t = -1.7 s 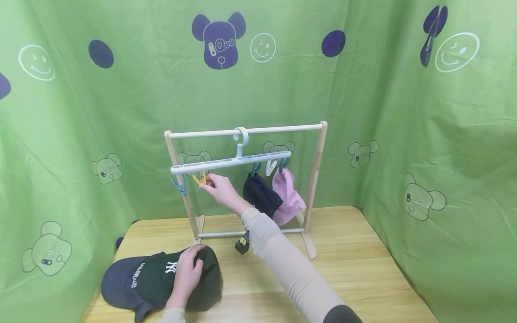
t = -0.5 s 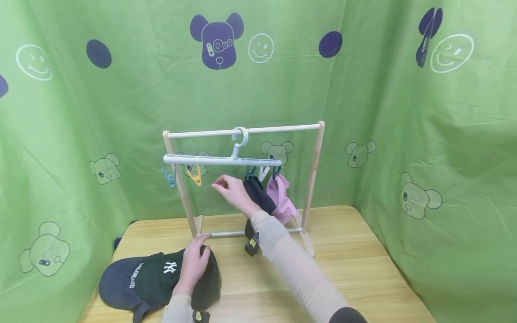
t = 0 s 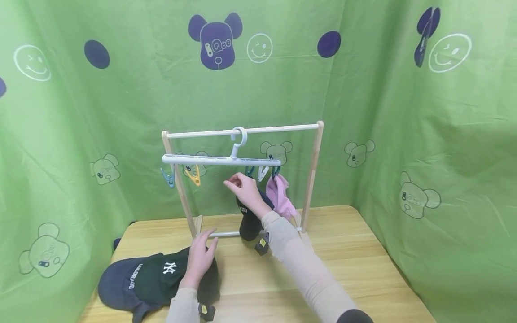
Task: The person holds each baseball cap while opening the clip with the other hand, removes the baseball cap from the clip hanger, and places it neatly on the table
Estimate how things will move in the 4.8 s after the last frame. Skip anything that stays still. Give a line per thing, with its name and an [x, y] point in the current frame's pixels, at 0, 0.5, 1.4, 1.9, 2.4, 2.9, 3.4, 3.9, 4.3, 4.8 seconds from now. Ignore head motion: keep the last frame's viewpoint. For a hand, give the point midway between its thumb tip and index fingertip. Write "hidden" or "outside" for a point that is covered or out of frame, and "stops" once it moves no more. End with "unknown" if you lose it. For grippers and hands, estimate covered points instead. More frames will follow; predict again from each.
black baseball cap: [250, 215] [250, 215] [250, 215] [250, 215] [250, 215] [250, 215] [247, 207] stops
left hand: [230, 232] [236, 226] [242, 220] [244, 218] [248, 213] [249, 204] [252, 200] stops
right hand: [240, 181] [252, 176] [262, 173] [261, 171] [259, 173] stops

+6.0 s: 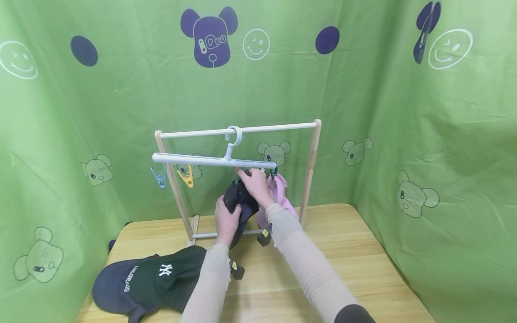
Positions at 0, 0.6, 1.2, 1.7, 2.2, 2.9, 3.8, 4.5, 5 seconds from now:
black baseball cap: [241, 205] [240, 205] [238, 203] [236, 203] [234, 204] [233, 204] [230, 206] stops
left hand: [245, 199] [244, 199] [243, 200] [242, 200] [240, 201] [239, 203] [237, 204] stops

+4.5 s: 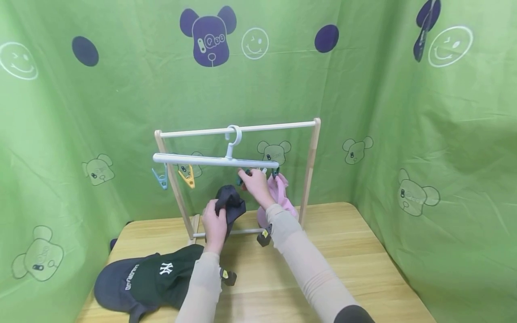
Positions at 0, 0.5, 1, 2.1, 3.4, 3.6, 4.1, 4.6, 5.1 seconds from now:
black baseball cap: [230, 206] [229, 208] [228, 210] [226, 219] [225, 230] [225, 232] [223, 237] [222, 243] [224, 248]
left hand: [236, 204] [235, 205] [235, 207] [234, 216] [234, 228] [234, 229] [233, 234] [231, 240] [233, 245]

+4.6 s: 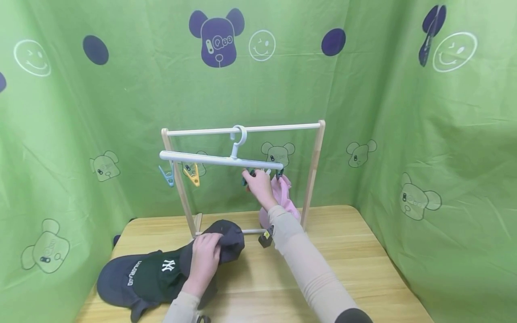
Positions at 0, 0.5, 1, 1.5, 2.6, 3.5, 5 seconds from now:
black baseball cap: [225, 241] [226, 246] [226, 251] [226, 255] [224, 258] [222, 262] [221, 267]
left hand: [234, 238] [236, 243] [239, 249] [240, 254] [243, 261] [245, 266] [251, 272]

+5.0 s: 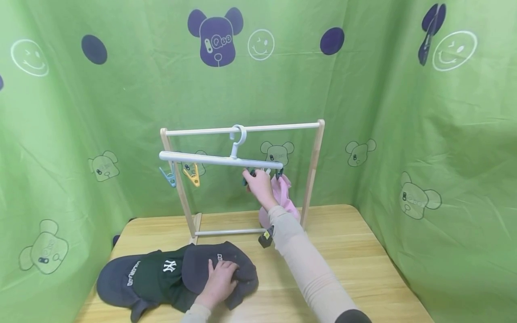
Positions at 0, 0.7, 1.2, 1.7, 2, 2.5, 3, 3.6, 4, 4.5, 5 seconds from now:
left hand: [251, 272] [252, 275] [253, 275] [253, 275] [253, 276] [256, 273] [254, 272] [255, 260] [256, 251] [257, 242] [259, 232]
right hand: [257, 175] [258, 175] [258, 175] [258, 175] [259, 175] [258, 175] [258, 175] [258, 176] [258, 177] [261, 174] [273, 174]

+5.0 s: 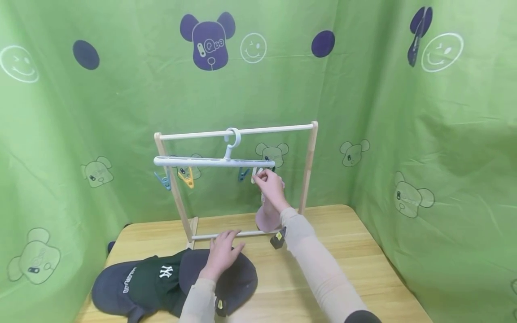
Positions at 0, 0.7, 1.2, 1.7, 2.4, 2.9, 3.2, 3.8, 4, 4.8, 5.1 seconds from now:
left hand: [255, 234] [260, 218] [266, 213] [266, 214] [268, 215] [269, 214] [271, 212] [271, 209] [272, 208] [266, 208] [263, 207]
right hand: [268, 176] [286, 172] [282, 174] [279, 175] [278, 180] [279, 180] [279, 180] [275, 180] stops

